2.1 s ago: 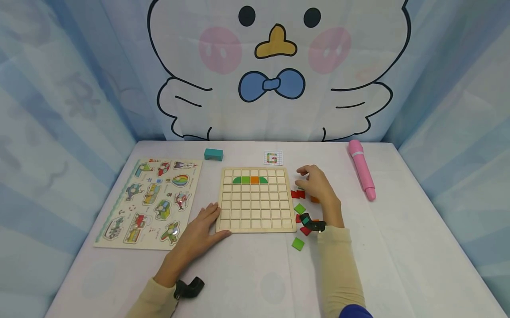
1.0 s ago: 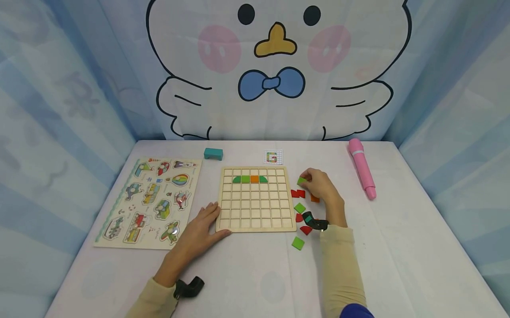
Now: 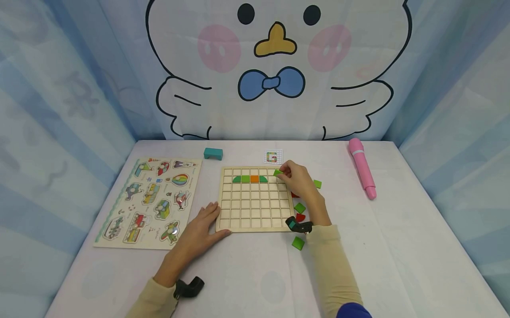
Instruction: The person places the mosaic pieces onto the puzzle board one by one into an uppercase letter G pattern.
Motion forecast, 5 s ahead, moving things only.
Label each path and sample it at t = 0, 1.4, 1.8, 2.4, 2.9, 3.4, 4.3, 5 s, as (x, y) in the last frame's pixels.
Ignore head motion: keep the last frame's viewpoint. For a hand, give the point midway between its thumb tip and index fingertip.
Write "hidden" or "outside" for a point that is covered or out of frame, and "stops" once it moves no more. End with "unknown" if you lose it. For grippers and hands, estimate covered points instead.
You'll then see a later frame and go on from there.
green square tile: (277, 173) (243, 180) (237, 185) stops
right hand: (280, 173) (246, 180) (241, 184) (239, 185) (239, 186) (240, 183) (252, 174) (274, 175)

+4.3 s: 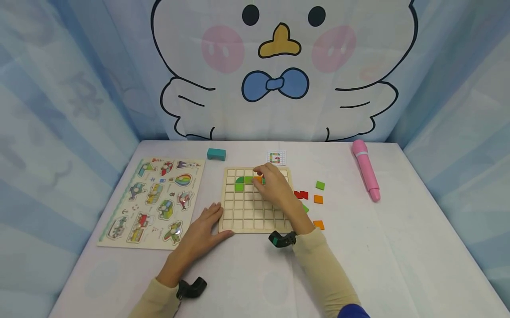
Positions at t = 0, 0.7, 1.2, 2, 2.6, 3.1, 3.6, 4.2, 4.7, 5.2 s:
orange square tile: (318, 200) (318, 200) (318, 200) (318, 200) (318, 199) (318, 197) (312, 189) (292, 184) (273, 181) (255, 184)
right hand: (255, 175) (277, 176) (297, 178) (315, 188) (319, 198) (320, 196) (313, 189) (294, 182) (275, 180) (258, 183)

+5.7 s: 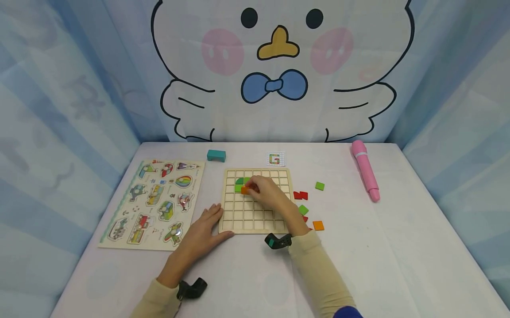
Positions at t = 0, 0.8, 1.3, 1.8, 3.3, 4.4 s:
right hand: (248, 189) (242, 193) (241, 195) (241, 195) (276, 175) (305, 174)

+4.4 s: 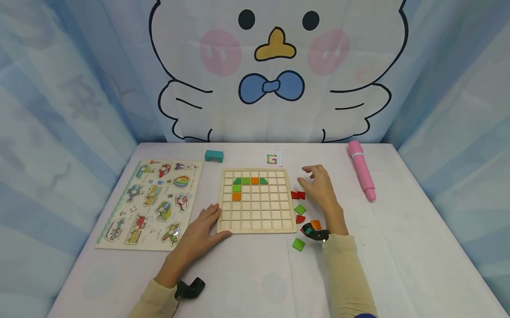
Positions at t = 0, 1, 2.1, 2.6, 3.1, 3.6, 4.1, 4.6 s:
green square tile: hidden (318, 184) (312, 178) (303, 175) (290, 175) (278, 177) (264, 183) (250, 192)
right hand: (302, 174) (316, 182) (315, 177) (306, 175) (294, 174) (281, 176) (268, 182) (253, 192)

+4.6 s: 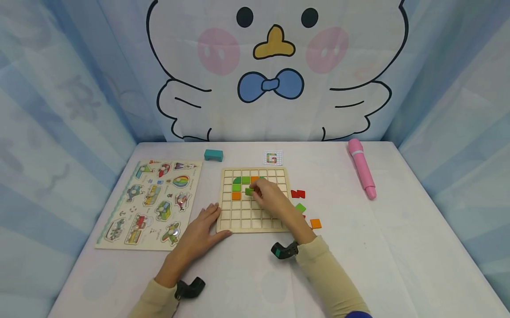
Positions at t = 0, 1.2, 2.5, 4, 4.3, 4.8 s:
green square tile: (249, 192) (235, 205) stops
right hand: (252, 191) (238, 202) (244, 196) (283, 185) (291, 185) (300, 188)

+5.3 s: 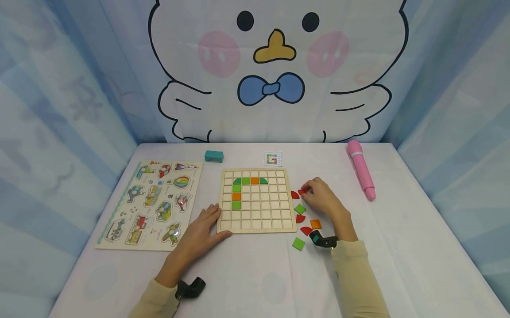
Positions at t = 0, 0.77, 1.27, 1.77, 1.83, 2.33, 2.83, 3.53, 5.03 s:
red quarter-circle tile: (302, 192) (297, 185) (288, 187) (278, 187) (276, 187) (257, 193) (244, 202) (236, 210) (236, 213)
right hand: (303, 192) (298, 186) (290, 187) (280, 187) (278, 187) (259, 193) (247, 202) (239, 209) (238, 213)

